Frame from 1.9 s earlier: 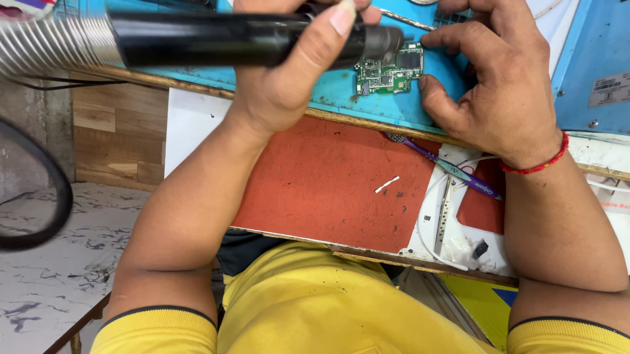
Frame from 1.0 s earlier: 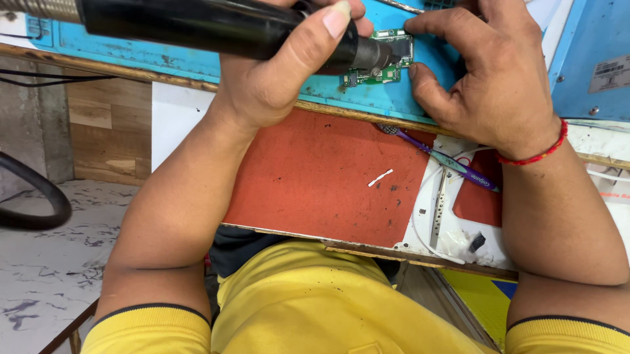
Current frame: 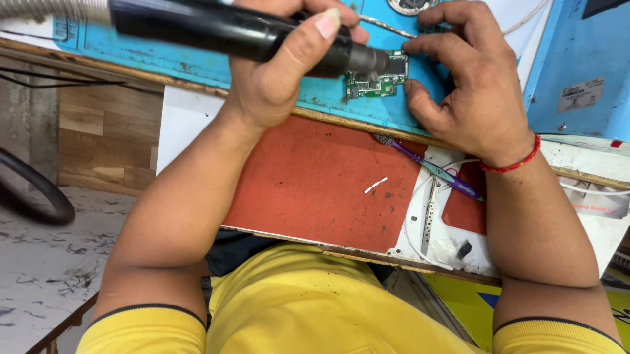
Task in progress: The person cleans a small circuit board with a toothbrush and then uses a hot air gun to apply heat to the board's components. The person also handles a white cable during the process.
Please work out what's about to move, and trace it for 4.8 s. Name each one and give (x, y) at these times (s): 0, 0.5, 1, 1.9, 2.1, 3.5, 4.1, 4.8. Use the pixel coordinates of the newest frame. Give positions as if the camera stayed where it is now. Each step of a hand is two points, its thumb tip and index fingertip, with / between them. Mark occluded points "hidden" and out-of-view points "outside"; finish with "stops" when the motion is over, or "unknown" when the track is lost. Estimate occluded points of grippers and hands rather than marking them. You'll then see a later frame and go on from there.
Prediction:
black hot air gun with hose: (236, 31) (253, 37) (248, 48) (247, 36) (240, 44) (273, 44) (222, 37) (223, 39)
left hand: (334, 24)/(353, 25) (342, 22)/(356, 33) (343, 34)/(356, 38) (330, 17)/(348, 24) (336, 31)/(352, 38) (331, 22)/(345, 35) (324, 25)/(342, 34) (329, 27)/(347, 35)

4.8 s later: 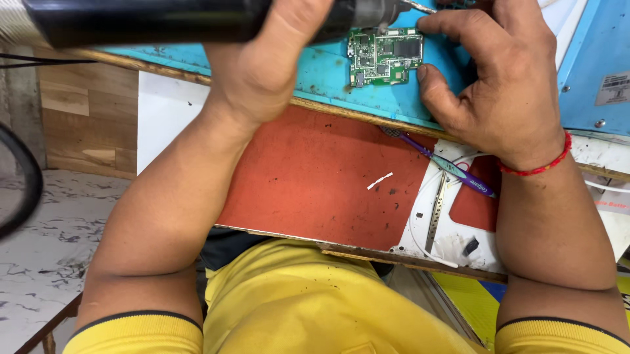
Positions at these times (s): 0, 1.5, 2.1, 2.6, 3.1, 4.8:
black hot air gun with hose: (207, 18) (238, 29) (228, 27) (217, 13) (209, 1) (278, 26)
white cable: (413, 200) (413, 200) (413, 200) (413, 200) (541, 180) hidden
left hand: (336, 0)/(357, 11) (344, 9)/(368, 22) (358, 17)/(368, 23) unknown

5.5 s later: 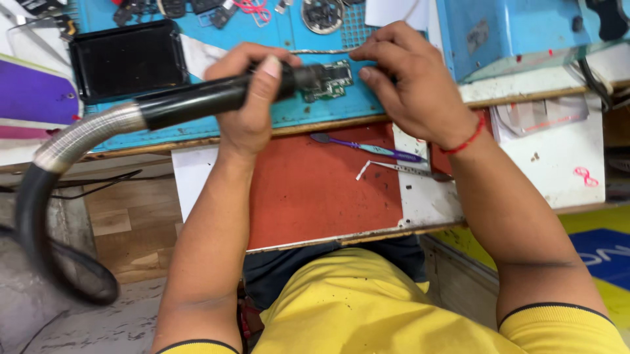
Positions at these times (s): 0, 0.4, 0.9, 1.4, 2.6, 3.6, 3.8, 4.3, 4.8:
black hot air gun with hose: (222, 95) (211, 95) (217, 88) (215, 95) (216, 95) (203, 88) (187, 82) (195, 92) (206, 90)
left hand: (274, 65)/(286, 61) (270, 67)/(286, 60) (262, 53)/(278, 50) (266, 58)/(275, 52) (268, 65)/(281, 61) (254, 56)/(270, 58) (241, 53)/(261, 51) (252, 56)/(268, 56) (261, 63)/(275, 60)
right hand: (368, 74)/(363, 59) (354, 88)/(352, 60) (333, 79)/(324, 48) (334, 81)/(326, 50) (352, 50)/(349, 41) (334, 78)/(333, 60) (335, 84)/(330, 59) stops

